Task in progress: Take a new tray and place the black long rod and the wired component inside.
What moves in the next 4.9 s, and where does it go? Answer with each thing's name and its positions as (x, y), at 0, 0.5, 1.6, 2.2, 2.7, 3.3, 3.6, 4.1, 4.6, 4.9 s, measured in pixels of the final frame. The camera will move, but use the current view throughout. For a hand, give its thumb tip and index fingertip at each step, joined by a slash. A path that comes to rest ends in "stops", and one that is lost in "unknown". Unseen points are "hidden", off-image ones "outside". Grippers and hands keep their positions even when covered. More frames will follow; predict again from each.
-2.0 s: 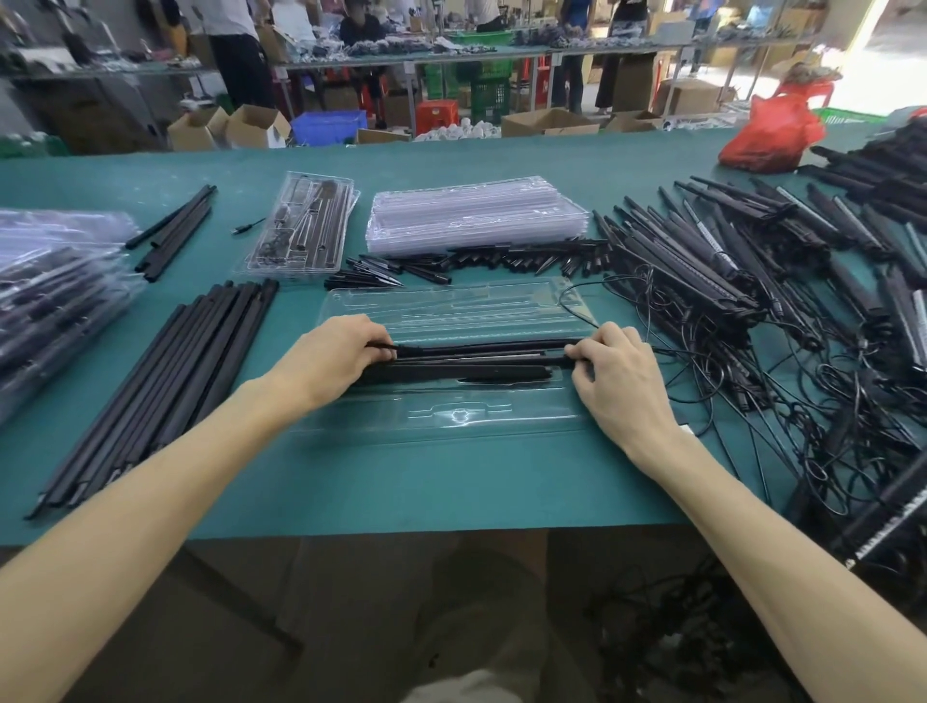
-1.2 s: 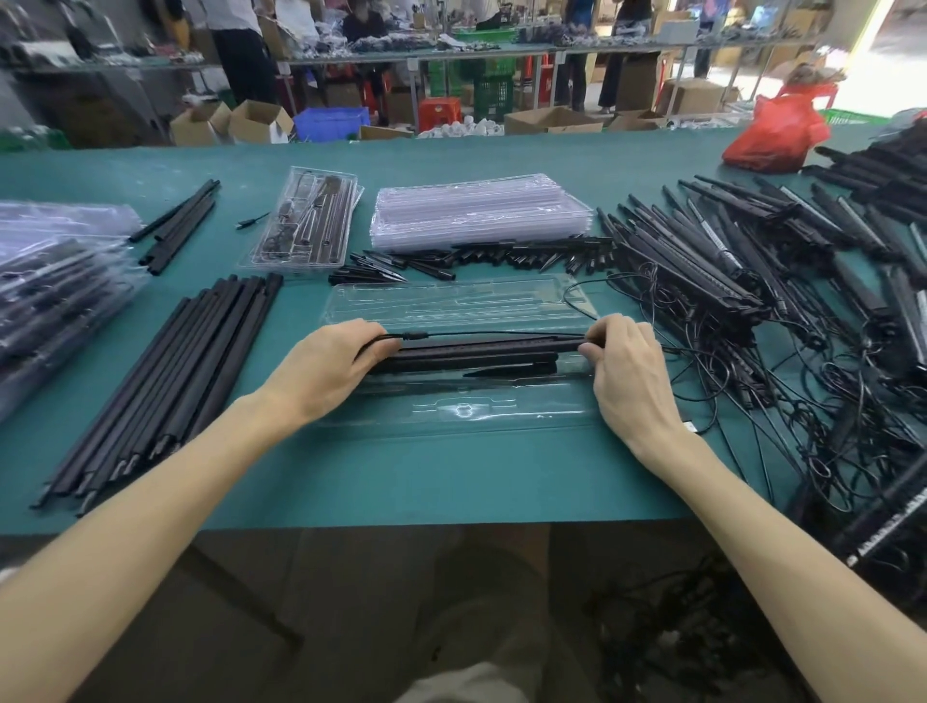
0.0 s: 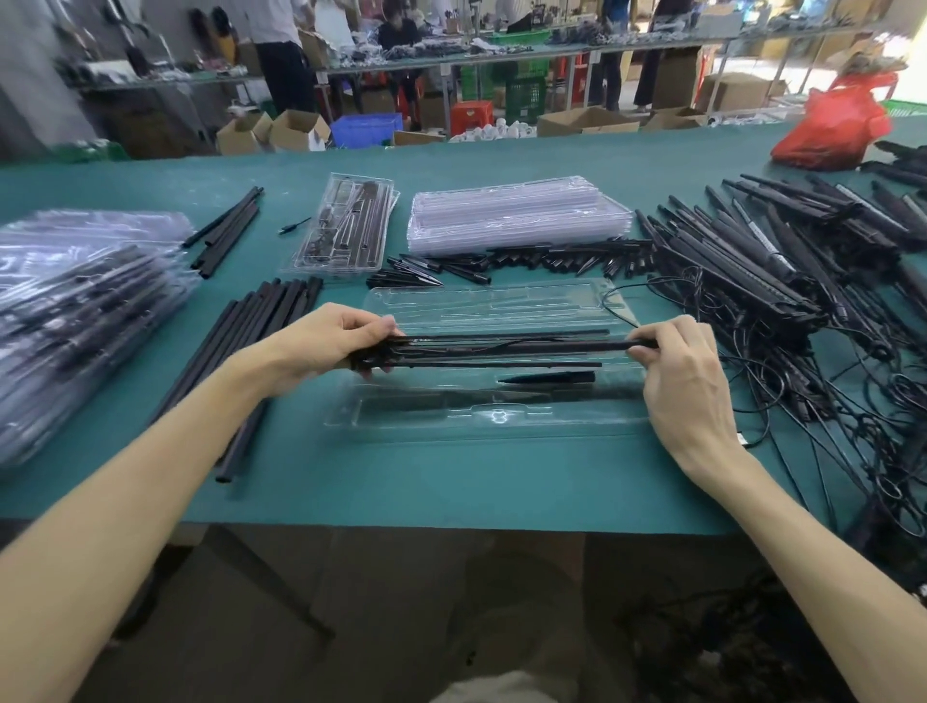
black folding rod lamp with USB cable: (500, 348) (494, 355) (489, 365) (495, 363) (500, 362) (503, 372) (506, 373) (498, 370) (506, 370) (506, 371)
left hand: (395, 323)/(404, 347) (407, 345)/(404, 374) (413, 344)/(416, 360) (409, 359)/(421, 355) (416, 369)/(427, 358) (428, 377)/(431, 360) (431, 373)/(432, 357) (417, 371)/(415, 363) (441, 370)/(476, 353) (427, 363)/(482, 354)
right hand: (644, 345)/(639, 342) (639, 350)/(634, 346) (610, 358)/(621, 356) (609, 361)/(614, 342) (608, 364)/(617, 351) (613, 362)/(626, 364) (624, 360)/(627, 362) (614, 360)/(608, 357) stops

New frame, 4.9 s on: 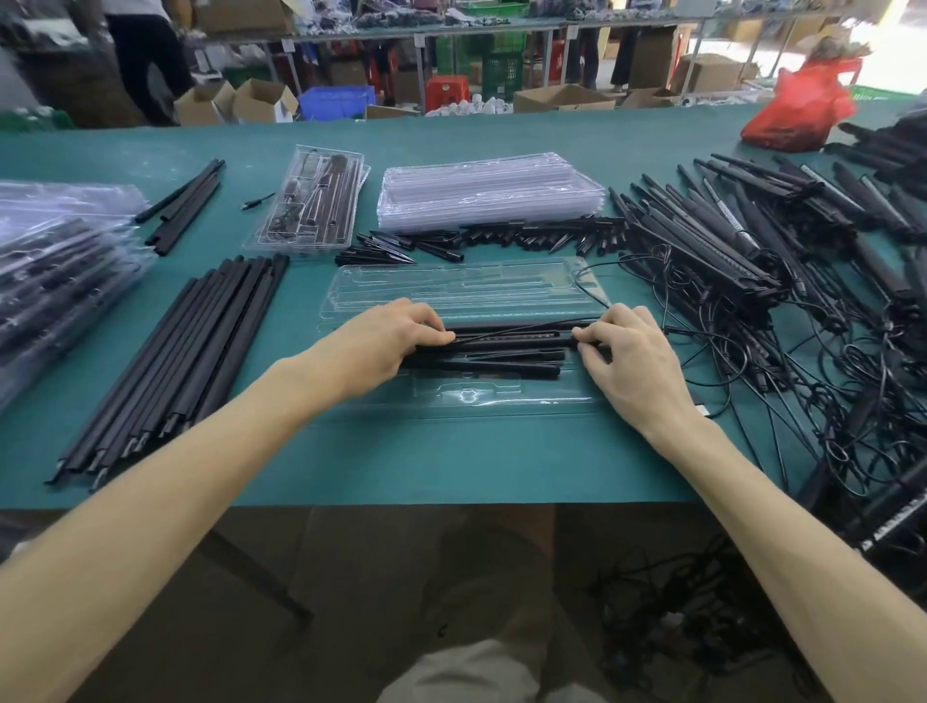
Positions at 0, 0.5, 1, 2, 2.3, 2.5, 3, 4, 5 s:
left hand: (397, 341)/(454, 331) (449, 349)/(448, 342) (478, 342)/(492, 327) (478, 337)/(483, 327) (477, 335)/(482, 327) (479, 336)/(481, 329) (466, 331)/(481, 326) stops
right hand: (583, 336)/(581, 332) (570, 337)/(580, 335) (575, 334)/(582, 340) (583, 335)/(584, 335) (594, 328)/(598, 331) (613, 325)/(602, 324) (661, 336)/(644, 323) (671, 289)/(655, 269) (676, 333)/(680, 335)

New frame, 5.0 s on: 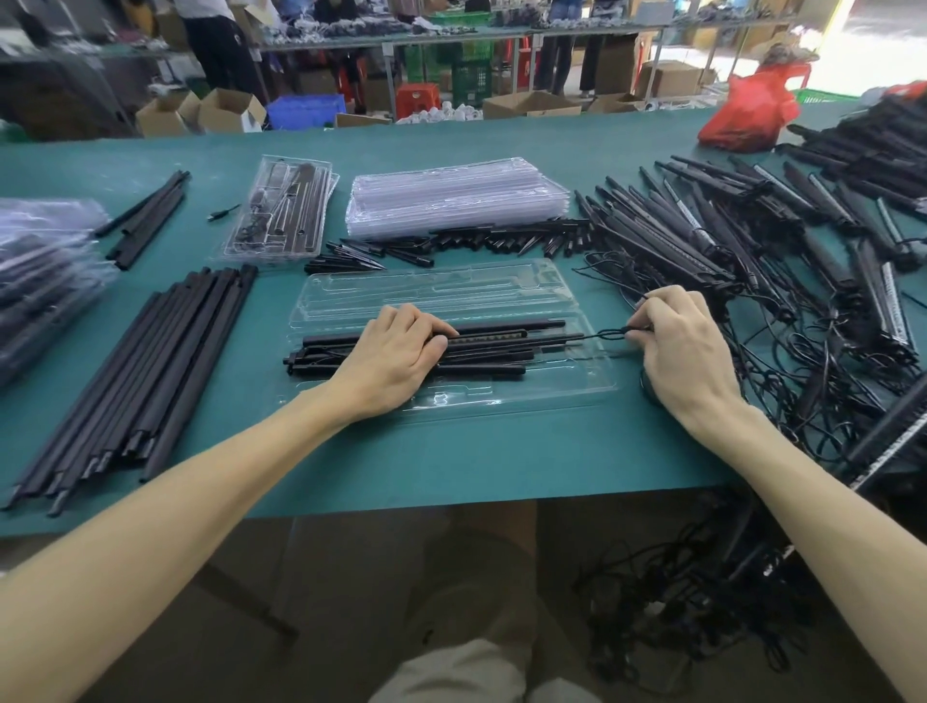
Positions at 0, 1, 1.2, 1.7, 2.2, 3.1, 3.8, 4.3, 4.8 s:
black folding rod lamp with USB cable: (463, 352) (461, 353) (461, 354) (454, 355) (493, 346) (458, 356) (444, 370) (451, 362) (451, 353)
left hand: (441, 333)/(451, 332) (435, 342)/(451, 329) (433, 342)/(452, 330) (436, 342)/(447, 331) (432, 349)/(445, 344) (436, 324)/(452, 334) (444, 344)/(427, 343) (443, 345)/(436, 329) (436, 331)/(442, 334)
right hand: (638, 330)/(642, 331) (601, 344)/(584, 336) (570, 346)/(551, 337) (513, 363)/(487, 369) (423, 383)/(419, 388) (493, 358)/(515, 379) (436, 338)/(437, 332) (442, 320)/(433, 314) (459, 401)/(464, 397)

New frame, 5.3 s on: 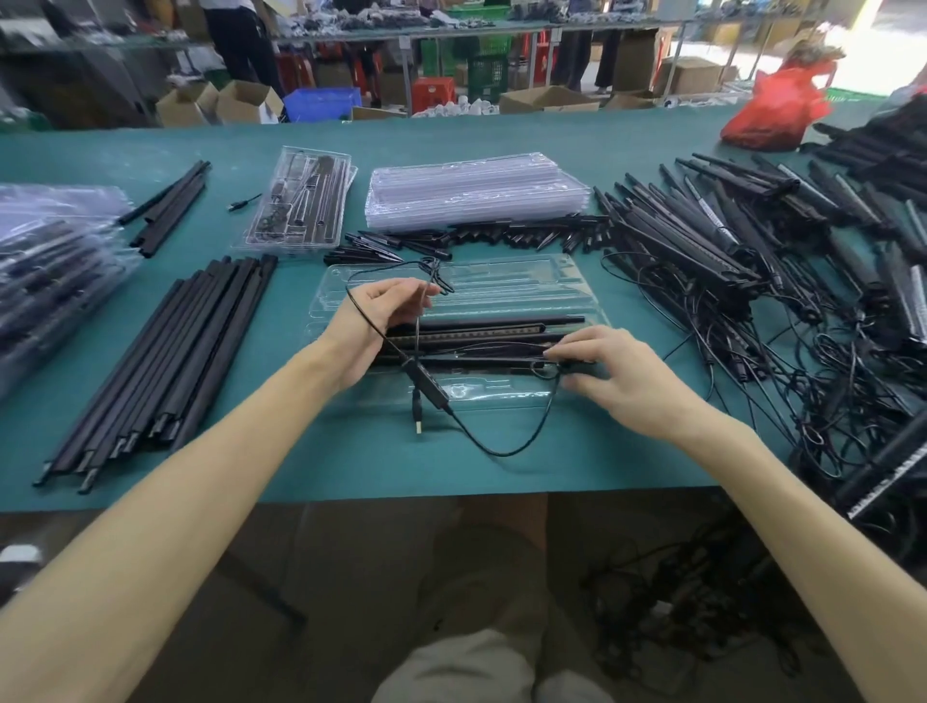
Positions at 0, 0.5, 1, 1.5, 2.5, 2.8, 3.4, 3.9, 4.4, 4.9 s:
black folding rod lamp with USB cable: (463, 346) (471, 339) (445, 344) (444, 345) (431, 348) (431, 346) (465, 346) stops
left hand: (418, 286)/(438, 293) (419, 285)/(438, 293) (404, 279)/(427, 284) (387, 267)/(398, 287) (281, 256)/(315, 297) (309, 237)/(336, 302) (460, 338)/(461, 336) (454, 394)/(458, 380) (447, 397)/(454, 376) (447, 390)/(453, 366)
right hand: (567, 378)/(543, 354) (429, 398)/(432, 384) (471, 378)/(460, 347) (472, 369)/(461, 352) (464, 387)/(460, 363) (463, 390)/(458, 365) (462, 392)/(456, 374) (460, 390)/(452, 374) (470, 388)/(455, 371) (483, 378)/(466, 357)

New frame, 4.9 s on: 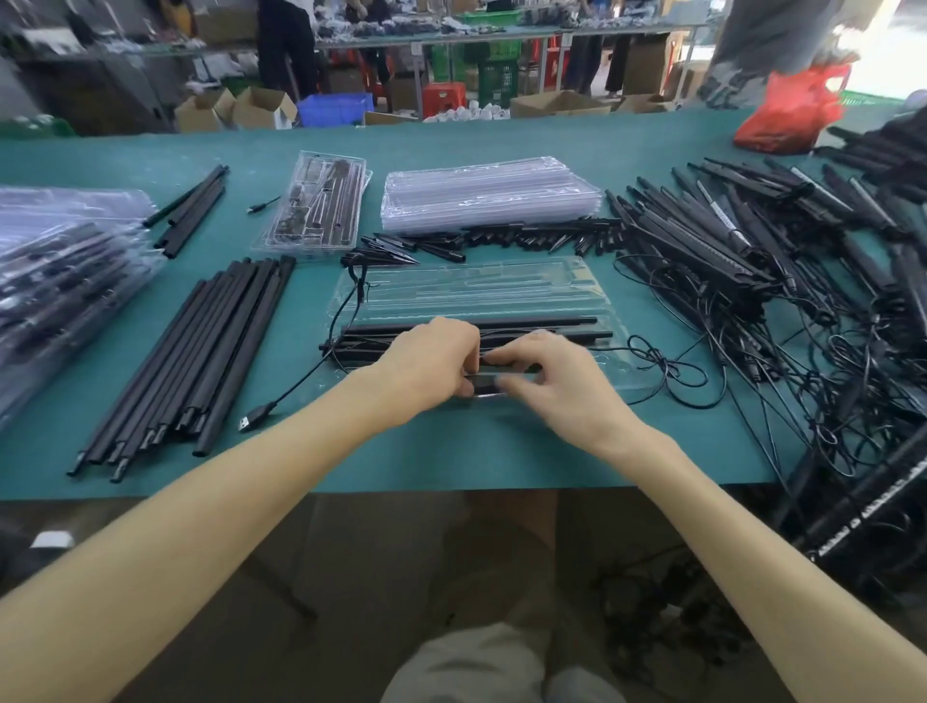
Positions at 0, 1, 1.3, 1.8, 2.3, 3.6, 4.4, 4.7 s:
black folding rod lamp with USB cable: (485, 341) (515, 353) (445, 351) (448, 346) (440, 344) (437, 344) (447, 346) (444, 346)
left hand: (463, 389)/(469, 365) (523, 364)/(510, 330) (528, 367)/(535, 341) (526, 369)/(541, 347) (547, 413)/(539, 342) (552, 384)/(539, 357) (566, 373)/(544, 376) (583, 383)/(545, 381)
right hand: (499, 377)/(482, 356) (678, 320)/(674, 325) (675, 344)/(669, 339) (593, 324)/(599, 320) (570, 313)/(567, 321) (563, 356)/(584, 358) (562, 357)/(575, 363) (571, 357)/(576, 369)

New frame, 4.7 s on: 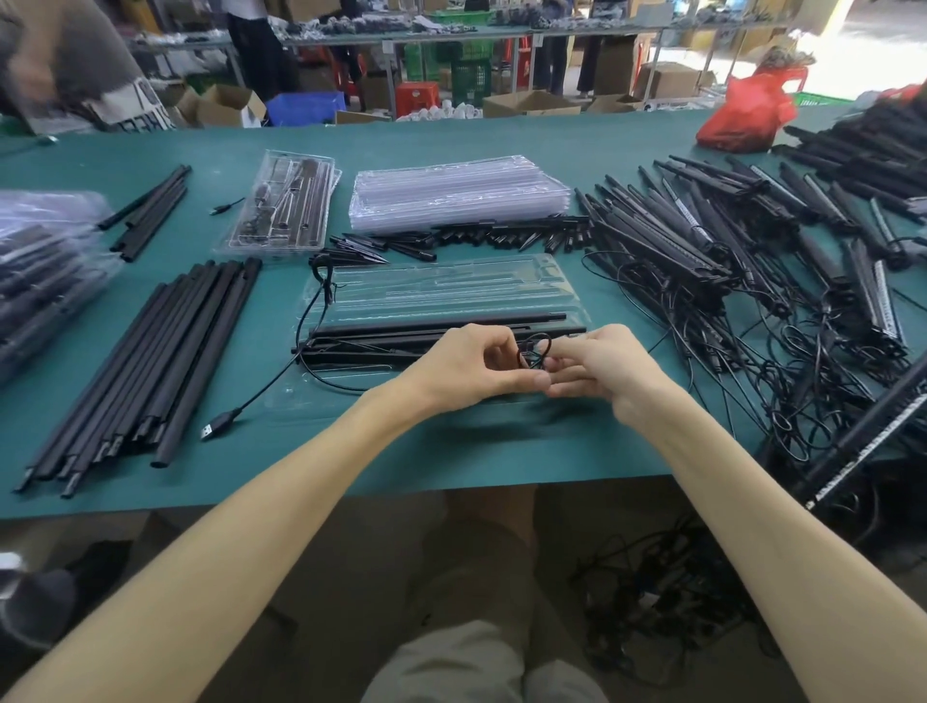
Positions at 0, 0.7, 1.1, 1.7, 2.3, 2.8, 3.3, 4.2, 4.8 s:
left hand: (550, 379)/(514, 377) (522, 358)/(517, 372) (518, 359)/(516, 363) (514, 362)/(509, 363) (525, 366)/(509, 353) (533, 364)/(518, 345) (534, 365)/(520, 337) (533, 367)/(521, 357) (534, 372)/(519, 355)
right hand: (539, 353)/(545, 365) (544, 305)/(568, 330) (530, 311)/(543, 345) (561, 351)/(567, 344) (578, 345)/(576, 345) (572, 328)/(572, 337) (570, 367)/(585, 360) (552, 363)/(556, 344) (546, 375)/(560, 369)

